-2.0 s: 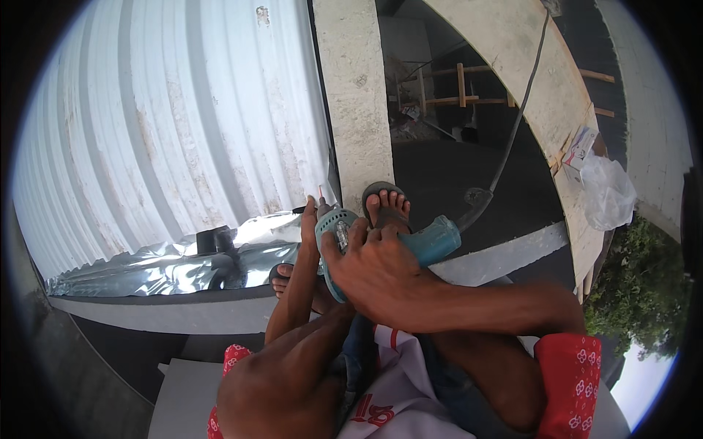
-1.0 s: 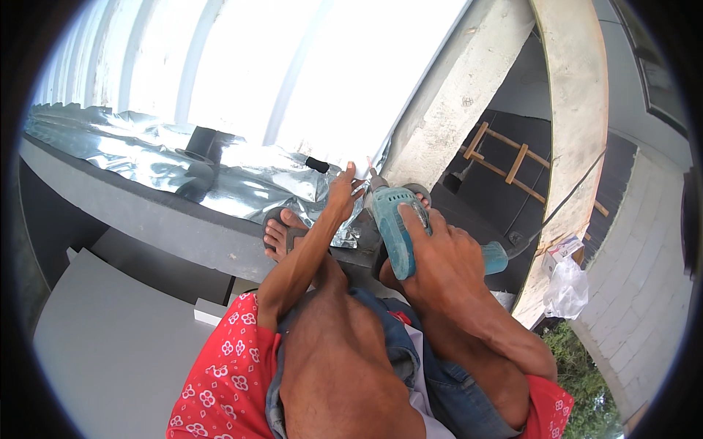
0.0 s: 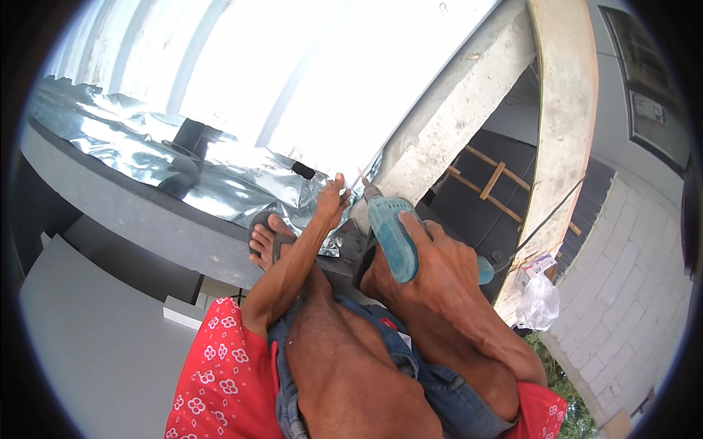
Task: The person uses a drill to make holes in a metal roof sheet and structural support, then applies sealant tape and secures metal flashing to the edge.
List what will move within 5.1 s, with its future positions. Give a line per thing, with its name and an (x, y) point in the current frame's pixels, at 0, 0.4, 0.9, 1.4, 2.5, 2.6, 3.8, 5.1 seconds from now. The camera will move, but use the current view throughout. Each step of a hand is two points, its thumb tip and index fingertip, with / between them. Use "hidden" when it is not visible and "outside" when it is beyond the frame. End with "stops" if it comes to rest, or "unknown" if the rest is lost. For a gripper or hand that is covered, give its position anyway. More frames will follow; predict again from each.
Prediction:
teal electric drill: (392, 228) (392, 226) (387, 214) (387, 210) (385, 206) (384, 206) (393, 195) (380, 190)
left hand: (338, 173)/(344, 180) (343, 173)/(348, 181) (340, 173)/(347, 178) (341, 173)/(347, 179) (341, 174)/(346, 179) (341, 174)/(347, 179) (260, 270)/(272, 270) (319, 323)/(320, 320)
right hand: (397, 266)/(410, 216) (392, 255)/(408, 216) (394, 249)/(404, 198) (393, 245)/(400, 194) (392, 239)/(392, 190) (391, 239)/(392, 190) (392, 229)/(385, 182) (390, 225)/(386, 178)

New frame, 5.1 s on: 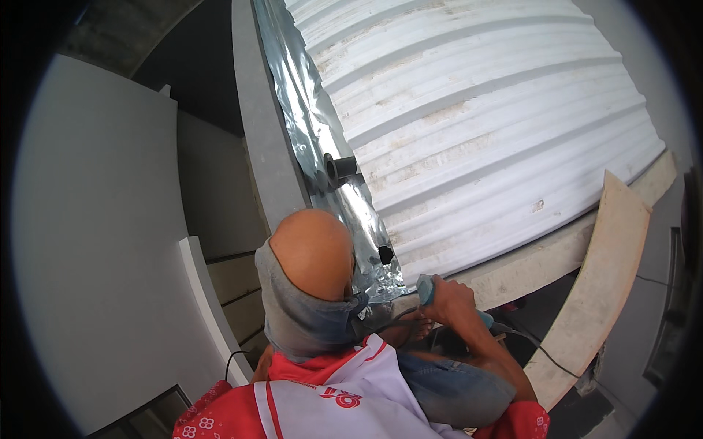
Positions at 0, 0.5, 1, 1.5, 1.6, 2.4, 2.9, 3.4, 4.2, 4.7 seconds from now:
teal electric drill: (428, 290) (430, 298) (496, 386) hidden hidden hidden outside outside outside (305, 1)
white corrugated metal roof sheet: (494, 165) (494, 165) (494, 165) (494, 165) (494, 165) (494, 165) (494, 165) (494, 165) (450, 88) (545, 92)
brass roofing screw: hidden hidden hidden hidden hidden (65, 145) (117, 93) (262, 25) (298, 39) (288, 27)
left hand: (302, 349)/(303, 350) (290, 360)/(293, 359) outside/(226, 437) outside outside (61, 141)/(71, 148) (123, 85)/(128, 95) (265, 20)/(266, 27) (307, 34)/(307, 42) (292, 21)/(298, 25)
right hand: (418, 313)/(437, 286) (419, 335)/(436, 294) outside/(520, 362) unknown

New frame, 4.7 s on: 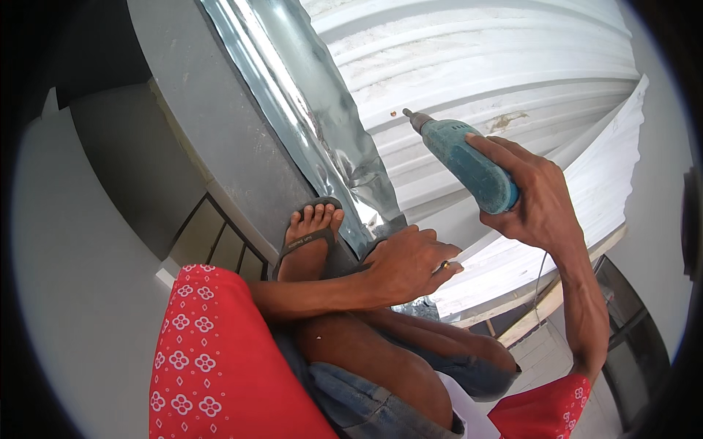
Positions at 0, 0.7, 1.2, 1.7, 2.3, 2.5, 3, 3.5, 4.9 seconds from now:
teal electric drill: (467, 162) (431, 144) (429, 143) (429, 142) (430, 141) (433, 145) (434, 144) (439, 146) (497, 175)
white corrugated metal roof sheet: (571, 225) (555, 194) (560, 190) (562, 189) (565, 189) (557, 182) (550, 179) (545, 179) (525, 167)
brass roofing screw: (393, 113) (393, 113) (395, 110) (396, 112) (394, 111) (394, 112) (394, 112) (393, 113) (403, 101)
brass roofing screw: (442, 266) (447, 237) (446, 236) (446, 237) (444, 234) (436, 212) (426, 195) (419, 187) (386, 144)
left hand: (454, 265)/(452, 252) (446, 240)/(448, 226) (445, 240)/(448, 226) (448, 239)/(450, 224) (450, 239)/(450, 226) (443, 222)/(441, 208) (435, 204)/(433, 189) (432, 197)/(428, 180) (405, 148)/(390, 138)
right hand: (492, 208)/(472, 140) (457, 182)/(433, 129) (449, 178)/(430, 130) (447, 175)/(430, 126) (453, 176)/(435, 124) (456, 182)/(437, 128) (452, 180)/(443, 125) (459, 181)/(450, 126) (511, 231)/(519, 157)

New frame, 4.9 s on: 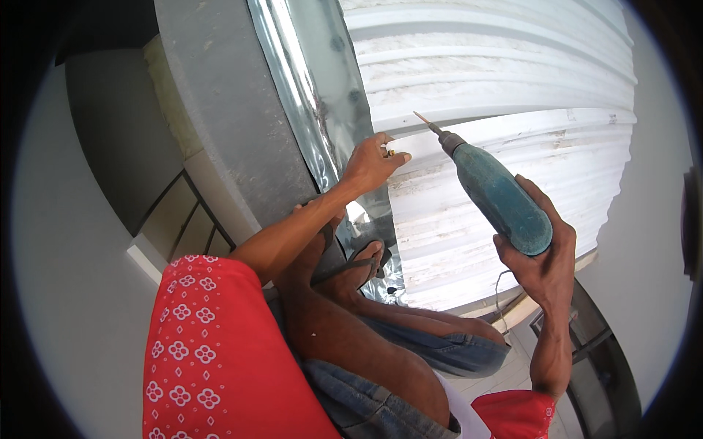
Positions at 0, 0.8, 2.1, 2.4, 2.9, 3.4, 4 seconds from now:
teal electric drill: (497, 195) (477, 212) (470, 207) (471, 210) (471, 208) (469, 204) (463, 190)
brass roofing screw: (422, 117) (416, 133) (409, 130) stops
brass roofing screw: (388, 151) (365, 130) hidden hidden hidden hidden hidden
left hand: (406, 158)/(392, 146) (387, 125)/(371, 133) (388, 118)/(378, 122) (390, 119)/(382, 123) (390, 118)/(386, 124) (390, 116)/(381, 128) (391, 116)/(381, 128)
right hand: (503, 243)/(516, 183) (477, 253)/(499, 205) (467, 252)/(493, 198) (469, 256)/(495, 199) (467, 252)/(494, 197) (464, 241)/(487, 194) (464, 224)/(482, 178)

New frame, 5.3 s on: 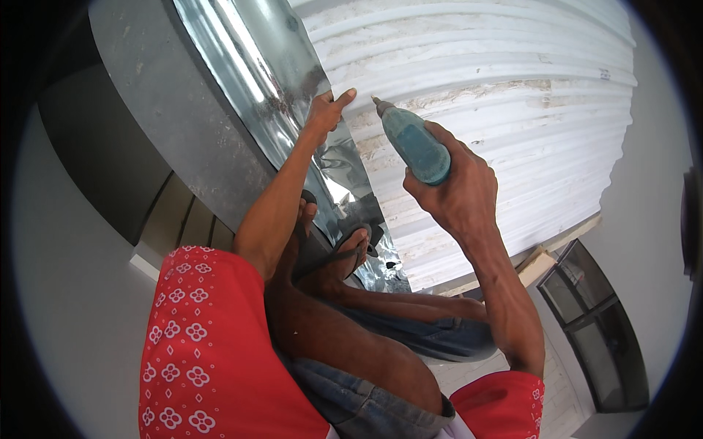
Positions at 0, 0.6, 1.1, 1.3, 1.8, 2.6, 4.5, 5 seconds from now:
teal electric drill: (414, 143) (409, 139) (406, 145) (438, 180) (434, 289) (396, 298) (412, 299) (412, 298)
brass roofing screw: hidden hidden hidden hidden (399, 178) (413, 227) (430, 259) (429, 259)
left hand: (356, 89)/(350, 102) (358, 91)/(348, 104) (357, 90)/(344, 104) (340, 88)/(326, 102) (390, 173)/(387, 167) (403, 226)/(398, 228) (379, 212)/(419, 195) (380, 212)/(418, 192)
right hand: (418, 172)/(431, 127) (410, 172)/(424, 124) (416, 178)/(410, 132) (447, 219)/(460, 169) (425, 314)/(451, 291) (380, 317)/(406, 303) (403, 311)/(419, 301) (403, 310)/(419, 300)

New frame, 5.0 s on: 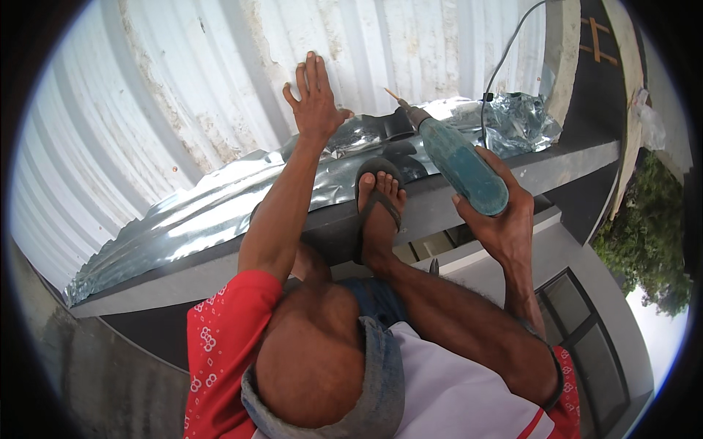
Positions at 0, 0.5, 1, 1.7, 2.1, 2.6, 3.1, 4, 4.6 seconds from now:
teal electric drill: (460, 164) (459, 159) (456, 151) (446, 139) (441, 132) (436, 128) (432, 122) (428, 120) (422, 114)
brass roofing screw: (392, 94) (384, 95) (386, 93) (380, 90) (376, 89) (378, 89) (374, 83) (376, 86) hidden
right hand: (462, 199)/(480, 151) (462, 195)/(477, 145) (459, 183)/(471, 134) unknown

